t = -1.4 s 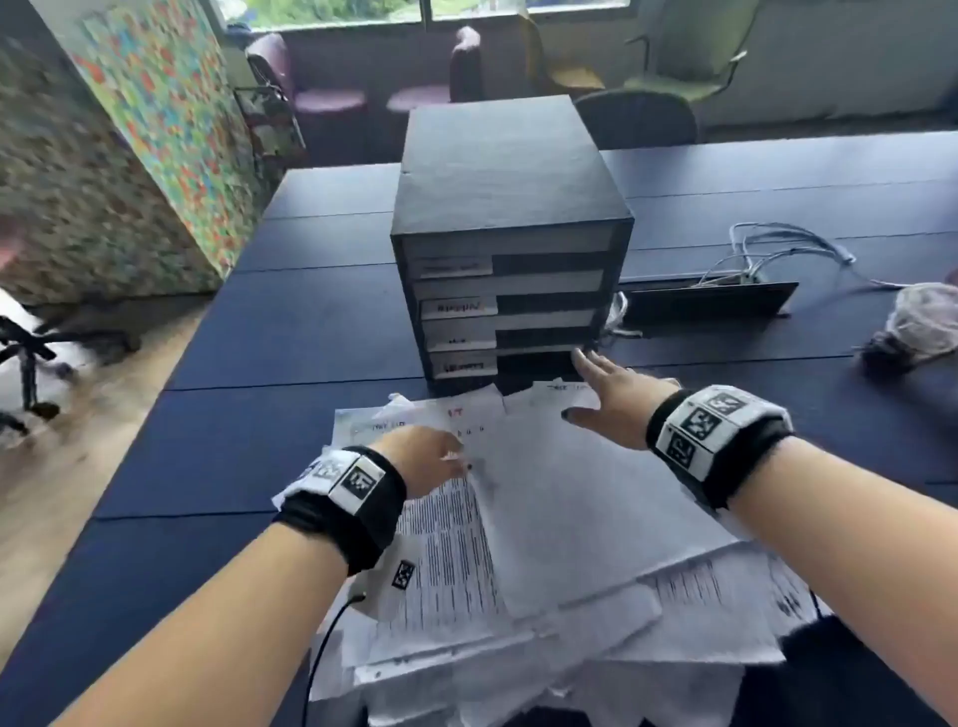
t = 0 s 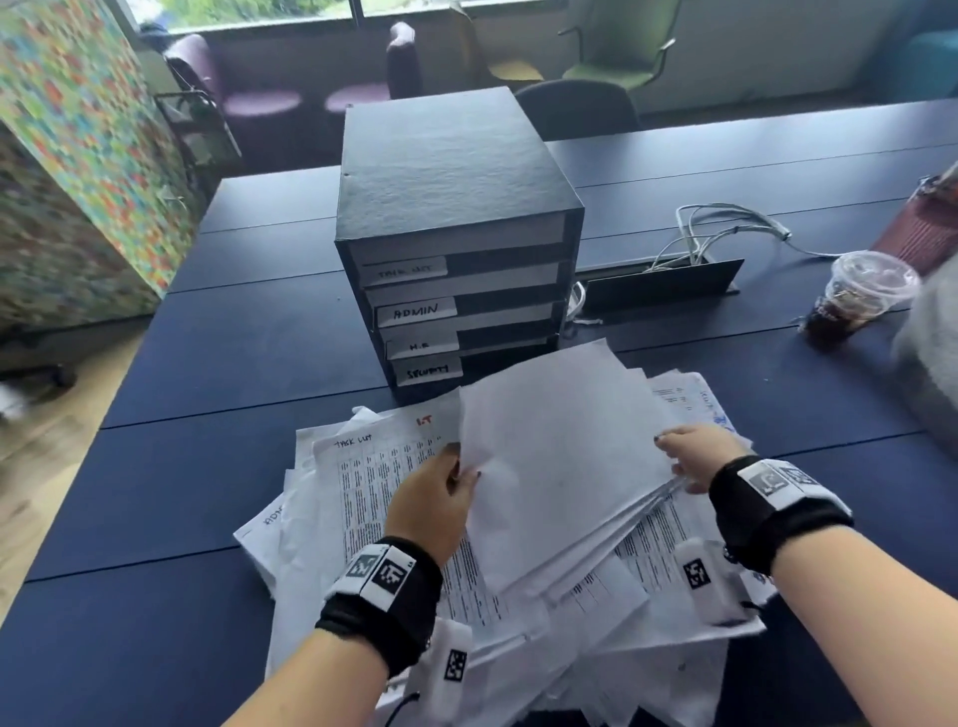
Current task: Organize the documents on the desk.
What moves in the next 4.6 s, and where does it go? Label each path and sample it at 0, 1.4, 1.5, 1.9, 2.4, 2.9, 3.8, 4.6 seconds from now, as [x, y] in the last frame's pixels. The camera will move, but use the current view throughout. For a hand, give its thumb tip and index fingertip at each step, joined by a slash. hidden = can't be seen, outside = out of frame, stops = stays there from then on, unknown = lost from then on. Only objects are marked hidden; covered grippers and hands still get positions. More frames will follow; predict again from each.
stack of printed sheets: [566, 465] [579, 353] [578, 343] [569, 419] [592, 529] [594, 540] [603, 522] [605, 508]
task list sheet with red IT mark: [392, 495] [392, 495] [392, 495] [392, 495] [392, 495] [437, 516] [517, 528] [533, 475]
left hand: [476, 466]/[473, 456] [546, 349]/[541, 332] [541, 334]/[518, 310] [449, 384]/[444, 365] [436, 481]/[439, 467] [373, 500]/[318, 507] [458, 504]/[450, 441] [501, 476]/[513, 452]
right hand: [650, 441]/[648, 444] [639, 332]/[644, 311] [646, 330]/[635, 288] [650, 383]/[621, 351] [635, 466]/[639, 455] [643, 487]/[633, 470] [655, 474]/[638, 458] [638, 460]/[646, 458]

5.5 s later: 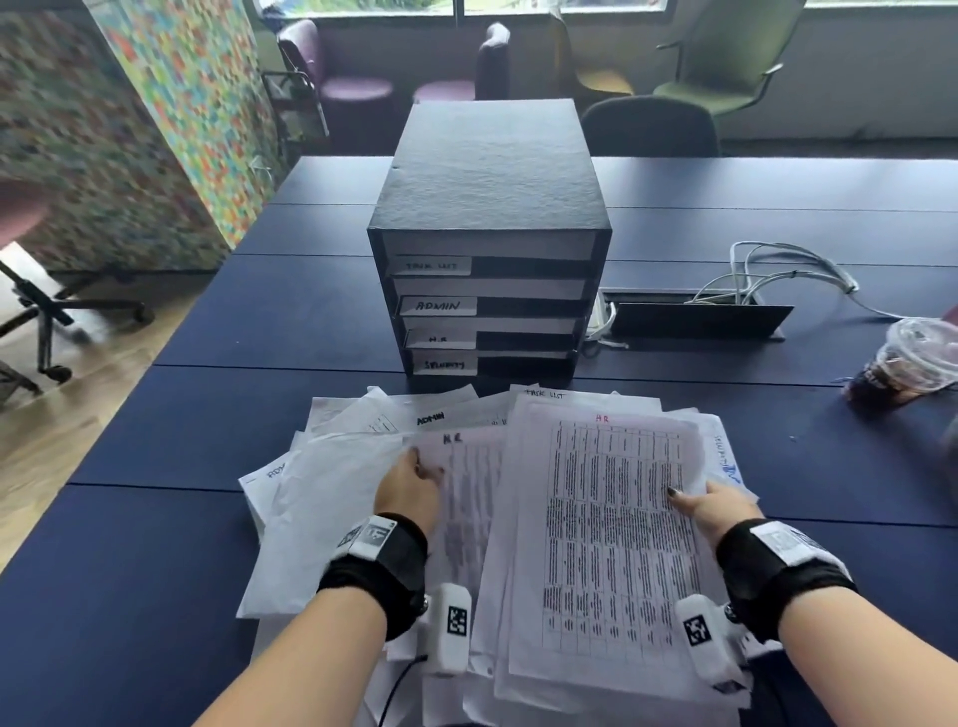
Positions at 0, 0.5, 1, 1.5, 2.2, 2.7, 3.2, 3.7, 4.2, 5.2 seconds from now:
stack of printed sheets: [611, 547] [609, 545] [681, 497] [585, 540] [594, 573] [599, 570] [601, 571] [603, 578] [624, 544] [594, 567]
printed sheet with black H.R. heading: [467, 525] [431, 354] [543, 473] [563, 510] [592, 555] [599, 550] [594, 563] [603, 570] [632, 402] hidden
H.R. sheet with scribbled mark: hidden hidden hidden hidden [456, 528] [454, 381] [532, 449] [519, 474] [540, 506] [591, 555]
left hand: [431, 468]/[433, 464] [319, 297]/[325, 306] [440, 344]/[446, 353] [464, 411]/[455, 404] [433, 478]/[431, 477] [351, 349]/[357, 351] [507, 542]/[519, 521] [437, 434]/[417, 400] [466, 449]/[455, 443] [424, 481]/[407, 471]
right hand: [661, 491]/[674, 497] [681, 495]/[689, 502] [671, 440]/[662, 432] [658, 414]/[625, 434] [653, 517]/[651, 502] [655, 497]/[658, 482] [658, 473]/[655, 453] [633, 461]/[633, 448] [635, 458]/[624, 436] [643, 514]/[649, 505]

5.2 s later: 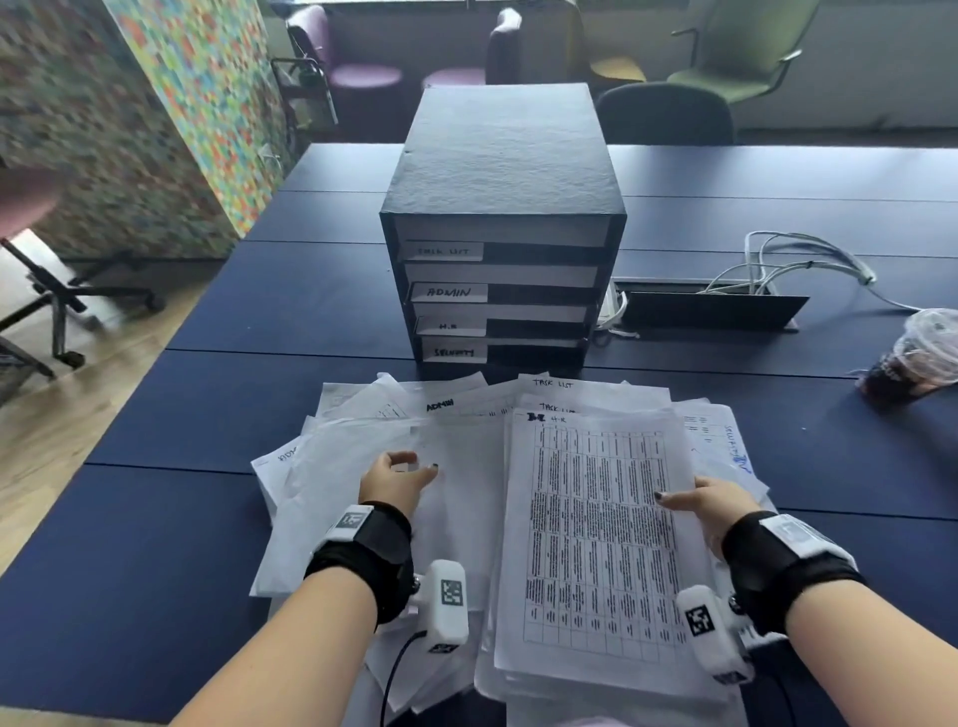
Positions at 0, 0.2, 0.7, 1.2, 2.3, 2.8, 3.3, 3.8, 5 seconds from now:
stack of printed sheets: [602, 555] [601, 554] [602, 549] [607, 545] [643, 556] [638, 544] [573, 524] [604, 530] [602, 534]
H.R. sheet with scribbled mark: [599, 543] [598, 542] [602, 542] [604, 539] [653, 420] [646, 390] hidden hidden hidden
printed table sheet without heading: [461, 502] [457, 507] [456, 507] [428, 429] [548, 508] [543, 505] [568, 493] [602, 521] [603, 528]
bunch of sheets marked Admin and IT: [322, 495] [322, 495] [322, 495] [322, 495] [322, 495] [322, 495] [322, 495] [322, 495] [458, 360]
left hand: [433, 467]/[417, 457] [438, 470]/[408, 460] [443, 463]/[433, 466] [363, 367]/[351, 368] [477, 451]/[477, 447] [458, 465]/[457, 462] [487, 479]/[468, 451] [450, 601]/[460, 486] [411, 354]/[377, 311]
right hand: [652, 502]/[658, 494] [642, 502]/[654, 493] [655, 503]/[653, 487] [657, 490]/[660, 475] [664, 472]/[655, 453] [650, 457]/[638, 434] [673, 421]/[635, 429] [662, 497]/[669, 482] [662, 495]/[670, 491]

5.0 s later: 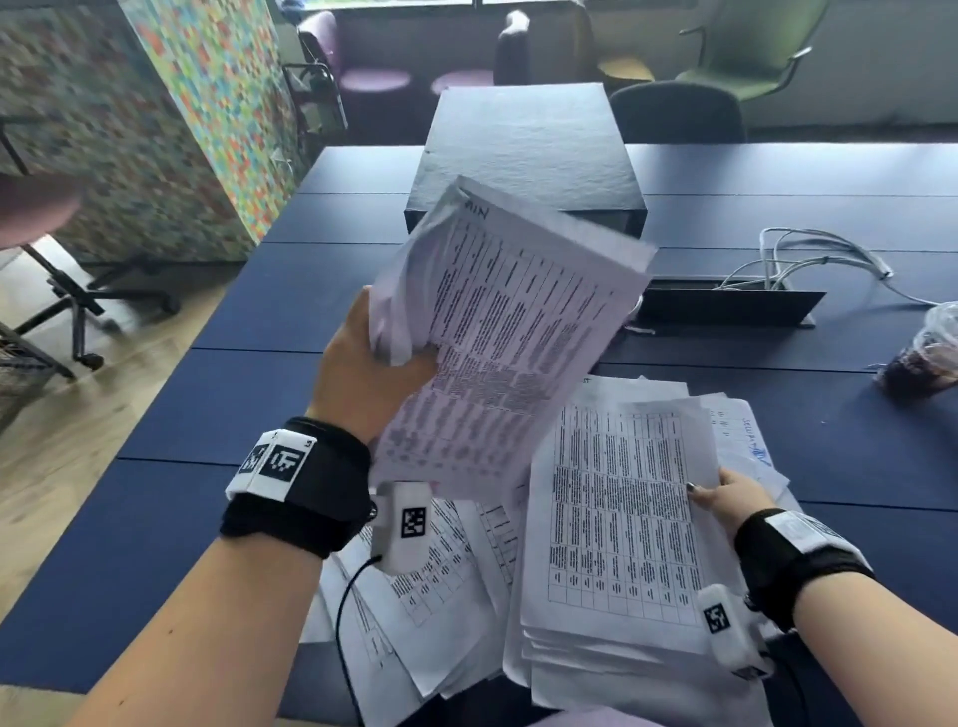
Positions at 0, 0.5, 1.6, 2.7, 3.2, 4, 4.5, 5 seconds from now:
stack of printed sheets: [621, 528] [653, 516] [641, 501] [625, 515] [661, 494] [636, 513] [621, 512] [624, 506]
printed table sheet without heading: [621, 522] [650, 508] [641, 489] [625, 511] [661, 489] [636, 513] [621, 512] [624, 506]
bunch of sheets marked Admin and IT: [501, 345] [520, 495] [521, 485] [520, 497] stops
printed sheet marked Admin: hidden [367, 459] [367, 459] [403, 480] [364, 308] hidden hidden hidden
left hand: [441, 346]/[410, 304] [446, 457]/[455, 437] [481, 473]/[494, 453] [311, 427]/[314, 423] [239, 267]/[180, 244] [494, 427]/[500, 432] [482, 482]/[465, 469] [468, 441]/[475, 444]
right hand: [681, 489]/[688, 484] [682, 491]/[687, 483] [704, 478]/[697, 462] [686, 500]/[685, 474] [709, 471]/[708, 459] [711, 490]/[701, 484] [685, 512]/[685, 484] [683, 508]/[686, 492]

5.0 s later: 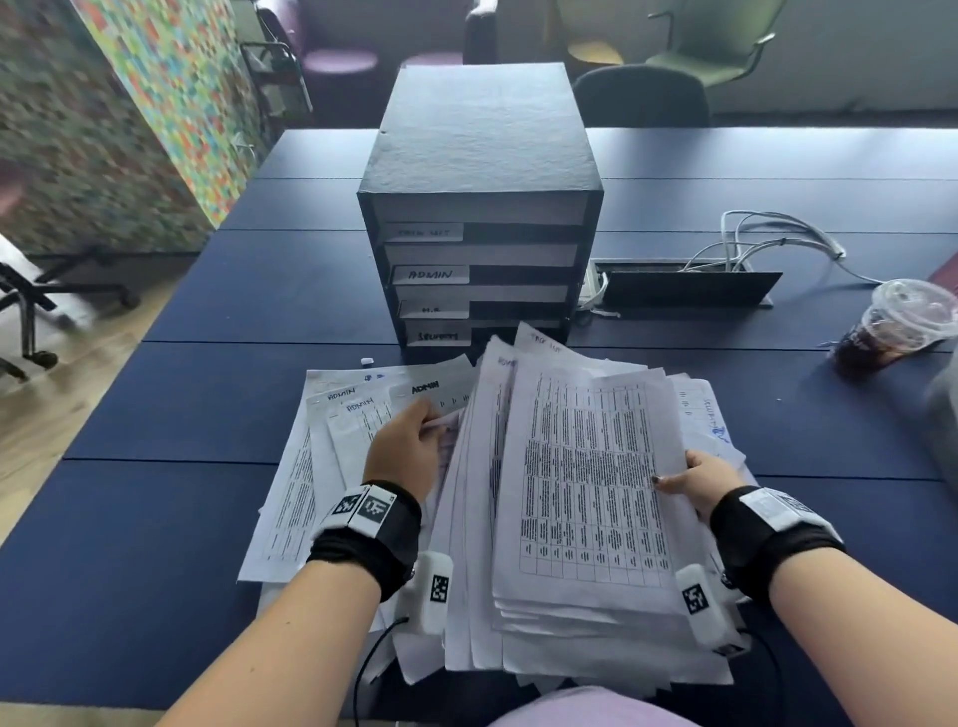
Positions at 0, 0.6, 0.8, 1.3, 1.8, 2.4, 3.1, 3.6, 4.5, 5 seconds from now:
stack of printed sheets: [590, 487] [589, 484] [591, 484] [593, 483] [667, 511] [665, 545] [629, 425] [640, 303] [600, 454] [595, 377]
printed table sheet without heading: [590, 487] [589, 484] [591, 484] [593, 483] [671, 496] [676, 515] [624, 410] [640, 296] [600, 449] [595, 373]
bunch of sheets marked H.R. and Task List: [449, 480] [419, 373] [408, 341] [397, 301] [511, 452] [542, 469] [423, 448] [460, 476] [476, 460] [465, 457]
left hand: [430, 427]/[437, 430] [333, 312]/[339, 315] [273, 286]/[273, 289] [209, 287]/[193, 282] [348, 423]/[339, 403] [453, 441]/[419, 425] [347, 451]/[345, 431] [385, 459]/[390, 437] [434, 472]/[436, 436] [451, 474]/[457, 442]
right hand: [646, 487]/[649, 471] [647, 485]/[656, 472] [648, 486]/[655, 471] [656, 487]/[654, 470] [679, 470]/[676, 449] [651, 459]/[639, 431] [674, 401]/[678, 381] [741, 314]/[708, 267] [655, 429]/[658, 422] [661, 394]/[665, 345]

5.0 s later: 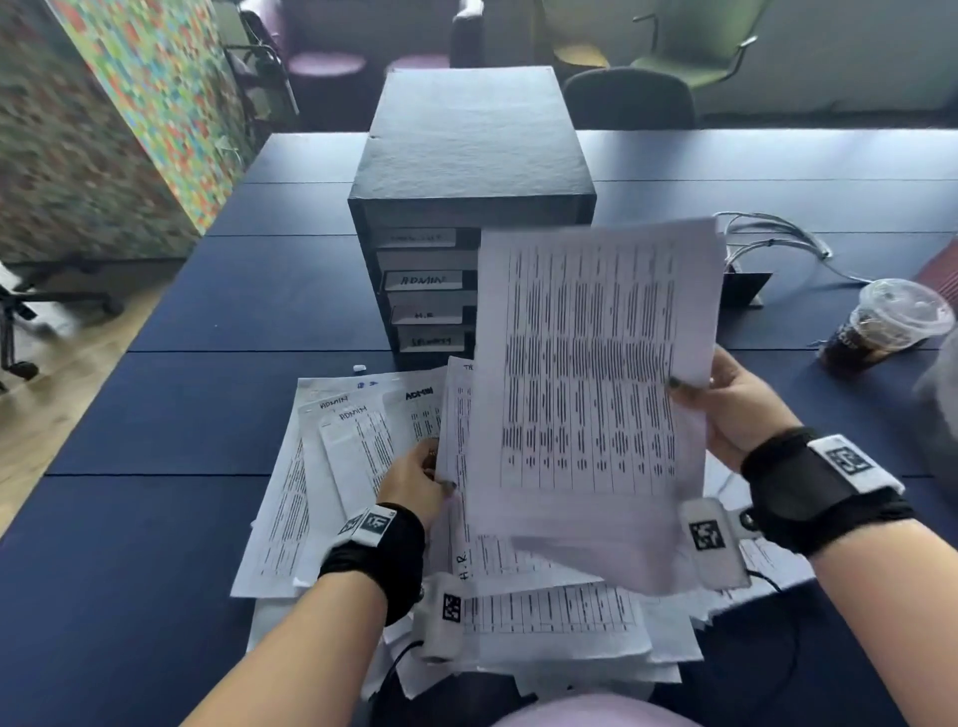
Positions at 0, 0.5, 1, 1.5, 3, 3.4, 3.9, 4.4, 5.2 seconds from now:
stack of printed sheets: [591, 382] [592, 469] [583, 492] [584, 487] [590, 488] [589, 488] [584, 487] [596, 559] [648, 540]
printed table sheet without heading: [591, 378] [592, 464] [583, 492] [584, 487] [590, 488] [589, 488] [584, 487] [596, 559] [648, 540]
bunch of sheets marked H.R. and Task List: [461, 465] [479, 501] [475, 507] [475, 507] [475, 507] [475, 507] [475, 507] hidden hidden
sheet with bold ADMIN heading: [421, 420] [421, 420] [424, 453] [426, 450] [422, 463] stops
printed sheet headed Task List: hidden hidden hidden hidden [356, 474] [361, 473] [384, 352] [556, 452] [557, 471]
left hand: [448, 482]/[453, 449] [461, 489]/[462, 449] [413, 455]/[398, 443] [405, 439]/[408, 459] [387, 465]/[331, 461] [355, 436]/[350, 436] [327, 298]/[323, 308] [533, 524]/[531, 511] [470, 448]/[463, 443]
right hand: [658, 398]/[661, 349] [653, 471]/[644, 446] [642, 490]/[644, 468] [645, 488]/[646, 467] [644, 486]/[647, 469] [640, 487]/[646, 469] [640, 486]/[644, 469] [655, 489]/[656, 474] [656, 461]/[649, 448]

